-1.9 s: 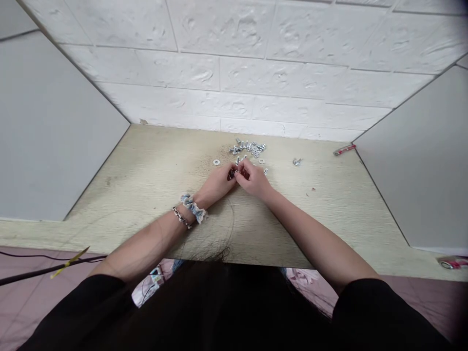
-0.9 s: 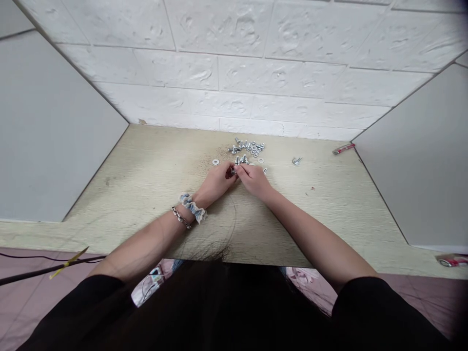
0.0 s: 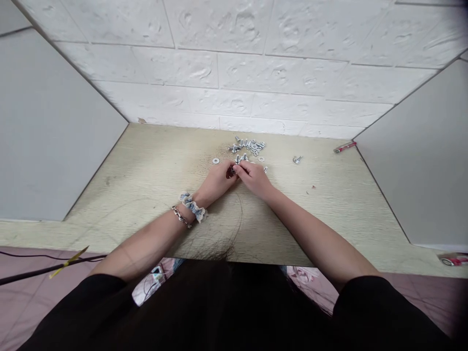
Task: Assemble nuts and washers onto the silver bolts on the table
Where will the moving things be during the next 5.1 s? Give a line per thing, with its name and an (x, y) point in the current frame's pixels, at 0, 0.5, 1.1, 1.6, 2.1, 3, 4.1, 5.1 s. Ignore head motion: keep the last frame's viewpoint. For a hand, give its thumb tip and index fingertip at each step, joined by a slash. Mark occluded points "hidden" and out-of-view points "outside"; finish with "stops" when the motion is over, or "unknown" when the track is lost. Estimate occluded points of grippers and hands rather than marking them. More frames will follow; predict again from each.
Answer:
right hand: (233, 168)/(244, 176) (234, 170)/(240, 173) (237, 172)/(237, 170) (236, 165)/(243, 177) (236, 170)/(234, 165) (235, 167)/(240, 179) (235, 167)/(240, 176) (233, 170)/(234, 175)

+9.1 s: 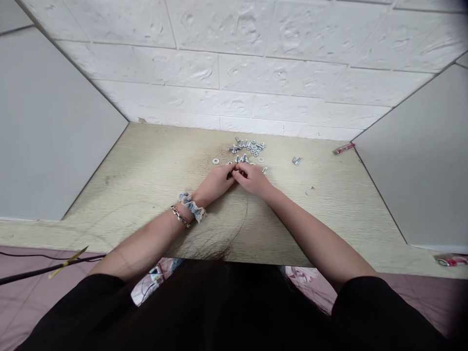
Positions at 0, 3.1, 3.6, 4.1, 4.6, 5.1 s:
silver bolt with washer and nut: hidden (214, 160) (223, 164) (216, 158) (210, 152) (205, 146)
left hand: (235, 175)/(240, 173) (214, 156)/(222, 149) (219, 152)/(234, 157) (236, 162)/(240, 164) (244, 174)/(248, 163) (204, 139)/(206, 142)

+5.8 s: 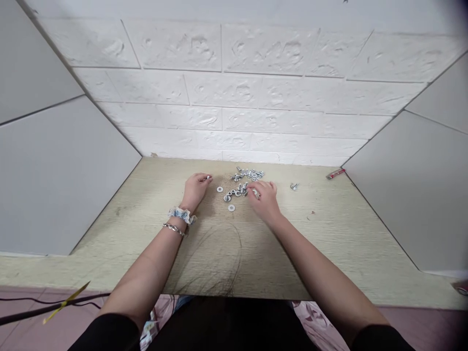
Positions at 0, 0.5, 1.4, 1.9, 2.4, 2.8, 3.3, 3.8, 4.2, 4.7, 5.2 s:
silver bolt with washer and nut: (294, 186) (294, 186) (294, 186) (294, 186) (294, 186) (294, 186) (294, 183) (295, 180) (290, 175) (234, 195) (202, 182)
silver bolt with washer and nut: (226, 198) (226, 198) (215, 180) (199, 181) (197, 184) (197, 184) (197, 184) (197, 184) (197, 184) (197, 184) hidden
silver bolt with washer and nut: hidden hidden hidden hidden (245, 192) (238, 192) (211, 180) (211, 183) stops
left hand: (211, 179)/(212, 178) (209, 182)/(209, 180) (214, 179)/(215, 181) (198, 181)/(198, 184) (198, 170)/(197, 173) (237, 196)/(239, 196) (212, 179)/(214, 181) (211, 182)/(212, 188) (212, 179)/(213, 180) (236, 200)/(236, 197) (210, 183)/(208, 185)
right hand: (249, 189)/(246, 191) (252, 188)/(247, 188) (250, 191)/(246, 191) (246, 195)/(247, 195) (243, 194)/(242, 193) (237, 195)/(236, 194) (289, 175)/(286, 170) (298, 182)/(292, 178) (292, 177)/(284, 176) (237, 201)/(228, 199) (253, 188)/(247, 183)

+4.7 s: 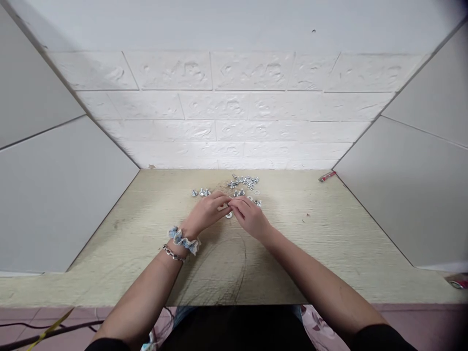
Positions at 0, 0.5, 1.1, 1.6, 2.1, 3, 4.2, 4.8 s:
silver bolt with washer and nut: (230, 202) (199, 191) (201, 194) hidden hidden hidden hidden hidden
silver bolt with washer and nut: hidden hidden hidden hidden (232, 200) (227, 194) (219, 189) (226, 178)
left hand: (232, 208)/(233, 204) (207, 192)/(205, 194) (204, 195)/(200, 201) (206, 188)/(204, 196) (233, 199)/(231, 202) (226, 191)/(227, 193) (217, 186)/(219, 189) (224, 178)/(226, 178)
right hand: (234, 208)/(225, 207) (248, 195)/(243, 190) (241, 200)/(237, 195) (242, 197)/(239, 198) (233, 201)/(233, 200) (235, 204)/(238, 204) (237, 208)/(238, 206) (241, 205)/(239, 203)

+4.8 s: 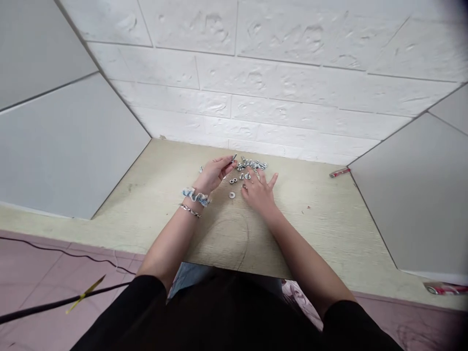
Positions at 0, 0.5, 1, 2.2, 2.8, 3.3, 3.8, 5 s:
left hand: (231, 158)/(234, 159) (238, 176)/(238, 178) (248, 181)/(247, 184) (247, 178)/(250, 176) (233, 164)/(233, 162) (237, 170)/(238, 167) (245, 181)/(250, 178) (247, 180)/(249, 184)
right hand: (244, 187)/(242, 184) (246, 183)/(245, 187) (254, 178)/(248, 181) (243, 183)/(242, 174) (235, 187)/(231, 183) (236, 186)/(235, 185) (247, 177)/(243, 176) (246, 176)/(249, 184)

